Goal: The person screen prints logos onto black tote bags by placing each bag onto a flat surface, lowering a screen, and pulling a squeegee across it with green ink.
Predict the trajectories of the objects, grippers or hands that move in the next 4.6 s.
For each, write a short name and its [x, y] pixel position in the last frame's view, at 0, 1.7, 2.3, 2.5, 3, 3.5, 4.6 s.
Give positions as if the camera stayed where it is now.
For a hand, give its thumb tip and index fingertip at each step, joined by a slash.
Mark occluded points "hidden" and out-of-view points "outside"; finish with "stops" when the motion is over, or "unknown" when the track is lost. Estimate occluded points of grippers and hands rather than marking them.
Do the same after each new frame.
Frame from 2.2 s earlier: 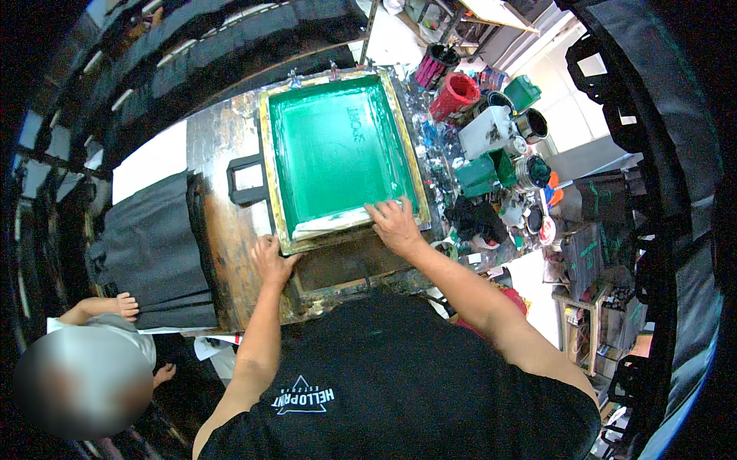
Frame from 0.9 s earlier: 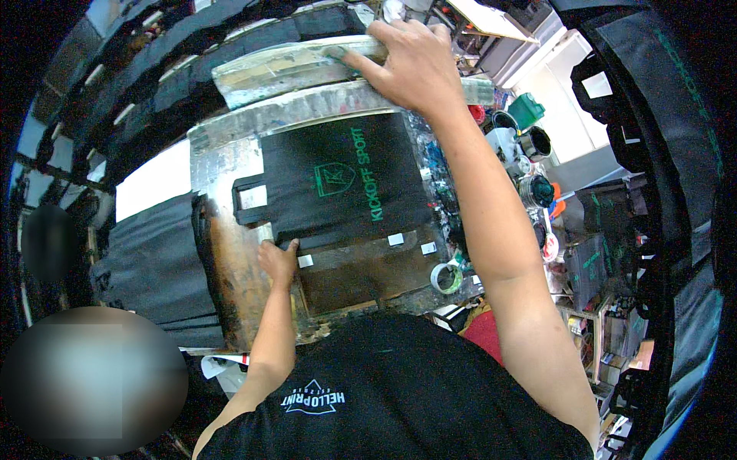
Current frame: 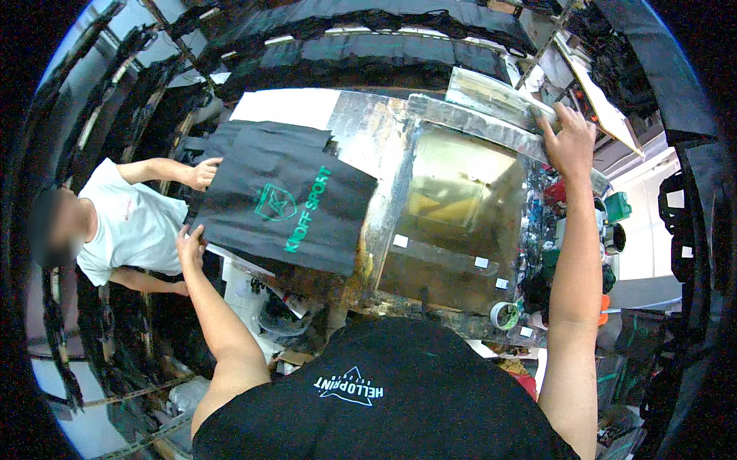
screen printing frame with green mesh: [489, 129] [490, 132] [474, 127] [481, 131] [486, 132] [483, 137] [477, 134]
wooden squeegee: [504, 99] [512, 107] [499, 103] [504, 110] [509, 114] [503, 116] [501, 111]
black tote bag: [286, 202] [141, 333] [141, 333] [141, 333] hidden hidden hidden
black tote bag: hidden [265, 175] [248, 174] [259, 172] [266, 166] [257, 165] [188, 196]
left hand: [192, 229]/[180, 228] [266, 215]/[259, 222] [255, 201]/[254, 211] [255, 196]/[254, 207] [256, 193]/[250, 205] [259, 181]/[258, 193] [105, 164]/[113, 169]
right hand: [534, 114]/[550, 105] [551, 124]/[565, 114] [541, 123]/[556, 111] stops

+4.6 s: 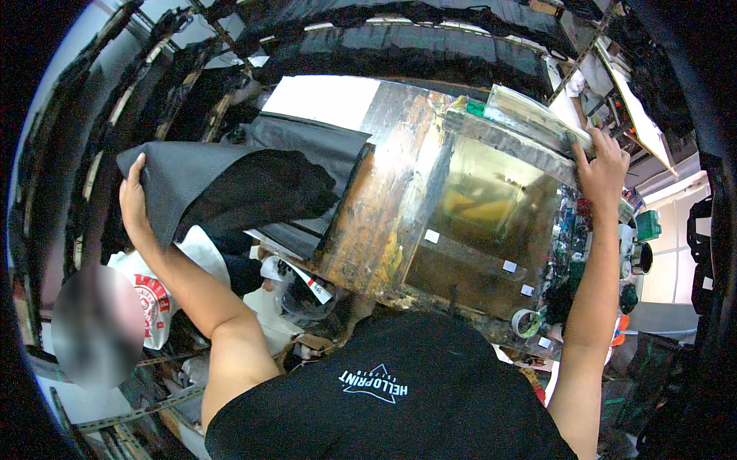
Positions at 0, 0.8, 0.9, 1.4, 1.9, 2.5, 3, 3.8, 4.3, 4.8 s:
screen printing frame with green mesh: [514, 143] [514, 146] [518, 142] [522, 136] [526, 146] [560, 189] [558, 179] [554, 171] [548, 172] [503, 203]
wooden squeegee: [539, 121] [540, 122] [543, 118] [545, 117] [557, 130] [590, 183] [584, 168] [580, 158] [574, 156] [492, 237]
black tote bag: [225, 186] [272, 168] [272, 170] [276, 170] [375, 166] [454, 183] [482, 198] [485, 202] [407, 165] [407, 165]
left hand: [140, 155]/[148, 159] [330, 190]/[305, 173] [324, 193]/[294, 179] [326, 185]/[315, 185] [457, 190]/[453, 193] [480, 277]/[485, 238] [508, 294]/[512, 255] [506, 260]/[506, 222] [507, 252]/[499, 199] [404, 240]/[421, 240]
right hand: [575, 142]/[592, 130] [581, 147]/[597, 133] [579, 143]/[596, 130] [584, 141]/[598, 128] [595, 162]/[615, 148] [621, 200]/[630, 205] [615, 182]/[626, 190] [611, 171]/[623, 180] [600, 178]/[617, 171] [508, 253]/[517, 230]

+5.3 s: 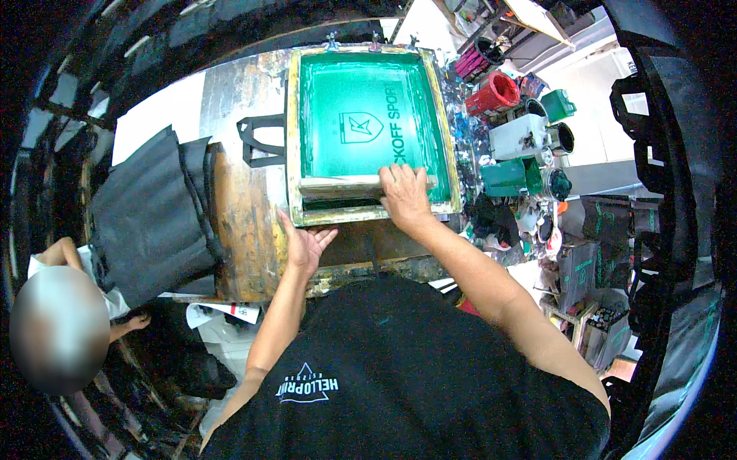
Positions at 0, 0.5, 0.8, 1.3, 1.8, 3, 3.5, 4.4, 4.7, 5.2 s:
screen printing frame with green mesh: [368, 132] [365, 135] [365, 139] [360, 142] [367, 131] [367, 131] [367, 131] [375, 130] [383, 116] [376, 49]
wooden squeegee: [363, 186] [355, 110] [353, 71] [354, 61] [351, 66] [363, 170] [367, 193] [367, 197] [379, 79] [360, 2]
black tote bag: [265, 140] [265, 140] [265, 140] [265, 140] [265, 140] [265, 140] [265, 140] [265, 140] [265, 140] [366, 136]
left hand: [276, 211]/[307, 207] [275, 215]/[307, 212] [273, 216]/[307, 217] [274, 214]/[318, 240] [332, 83]/[313, 69] [339, 183]/[326, 173] [344, 220]/[327, 188] [304, 225]/[279, 201] [288, 134]/[256, 114] [309, 193]/[277, 193]
right hand: [386, 190]/[382, 172] [376, 114]/[371, 103] [372, 75]/[369, 66] [373, 63]/[369, 50] [370, 65]/[360, 53] [398, 171]/[390, 162] [397, 204]/[387, 186] [405, 202]/[400, 180] [403, 89]/[431, 64] outside

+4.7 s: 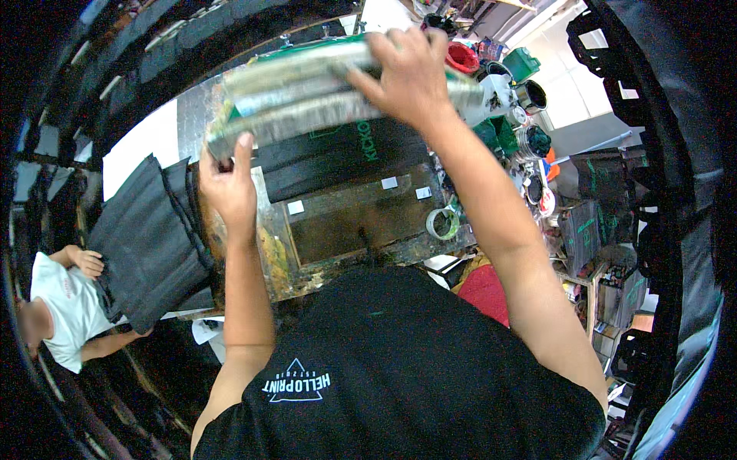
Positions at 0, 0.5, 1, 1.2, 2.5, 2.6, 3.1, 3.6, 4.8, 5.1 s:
screen printing frame with green mesh: [340, 106] [321, 44] [322, 40] [311, 35] [319, 56] [311, 55] [318, 61] [327, 56] [315, 53] [320, 54]
wooden squeegee: [322, 71] [288, 4] [295, 0] [281, 2] [297, 24] [289, 22] [291, 23] [291, 20] [277, 7] [280, 11]
black tote bag: [340, 159] [334, 127] [333, 115] [301, 131] [114, 333] [114, 333] [114, 333] hidden hidden hidden
black tote bag: [144, 244] [144, 244] [144, 244] [144, 244] [144, 244] [137, 240] [136, 245] [253, 171] [319, 142] [334, 136]
left hand: [249, 141]/[218, 129] [289, 194]/[259, 200] [266, 174]/[249, 164] [227, 167]/[220, 152] [198, 215]/[180, 217] [193, 222]/[168, 229] [177, 220]/[174, 225] [331, 125]/[328, 125] unknown
right hand: [347, 75]/[371, 46] outside outside outside [340, 12]/outside [337, 9]/outside [331, 11]/outside [330, 8]/outside outside outside

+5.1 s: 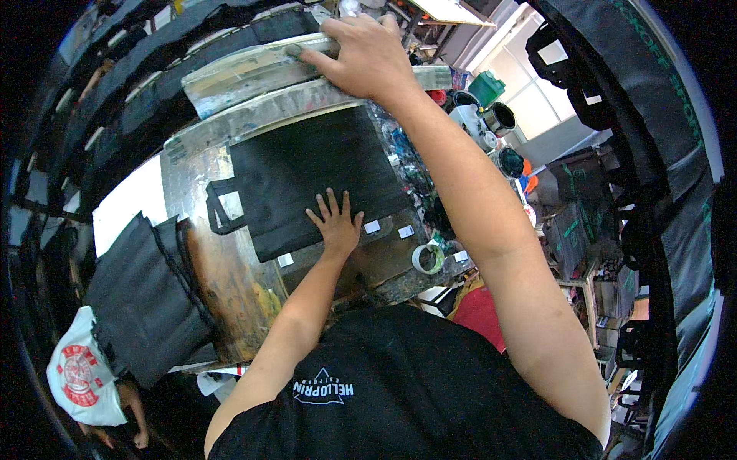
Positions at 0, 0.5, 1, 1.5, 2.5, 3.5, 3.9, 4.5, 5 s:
screen printing frame with green mesh: [299, 106] [310, 147] [318, 176] stops
wooden squeegee: [263, 71] [286, 128] [328, 241] [337, 242] stops
black tote bag: [317, 182] [227, 206] stops
roll of tape: [428, 258] [428, 258] [428, 258] [426, 259] hidden [377, 254] stops
open green ink container: hidden [466, 173] [466, 173] [466, 173] [466, 173] [458, 175] [460, 170] [450, 141] [396, 95]
left hand: [360, 213]/[343, 192] [214, 232]/[242, 197] [256, 260]/[284, 255] [252, 256]/[279, 248] [244, 264]/[278, 252] [237, 304]/[271, 299] [257, 302]/[283, 308] [262, 303]/[287, 306] [279, 310]/[278, 309]
right hand: [302, 56]/[328, 36] [316, 123]/[337, 93] [358, 239]/[349, 224] [416, 277]/[419, 263] [378, 265]/[380, 251] [442, 195]/[461, 179] [446, 191]/[465, 176] [446, 161]/[471, 142] [410, 123]/[428, 89]

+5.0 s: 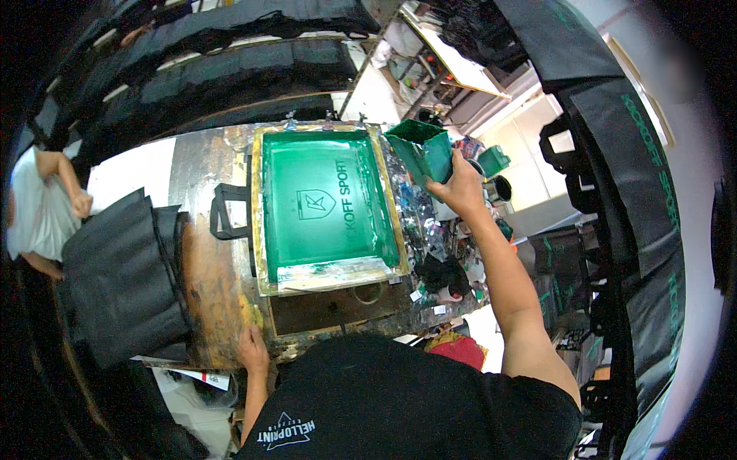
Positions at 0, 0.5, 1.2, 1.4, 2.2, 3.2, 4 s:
open green ink container: [421, 152] [381, 125] [373, 129] [372, 129] [322, 125] [311, 131] [313, 128]
left hand: [256, 328]/[253, 327] [247, 309]/[226, 306] [250, 308]/[227, 305] stops
right hand: [427, 180]/[449, 153] [397, 148]/[404, 122] [392, 144]/[387, 122] [391, 139]/[385, 121] [344, 128]/[334, 115] [316, 145]/[333, 120] [307, 144]/[333, 124]

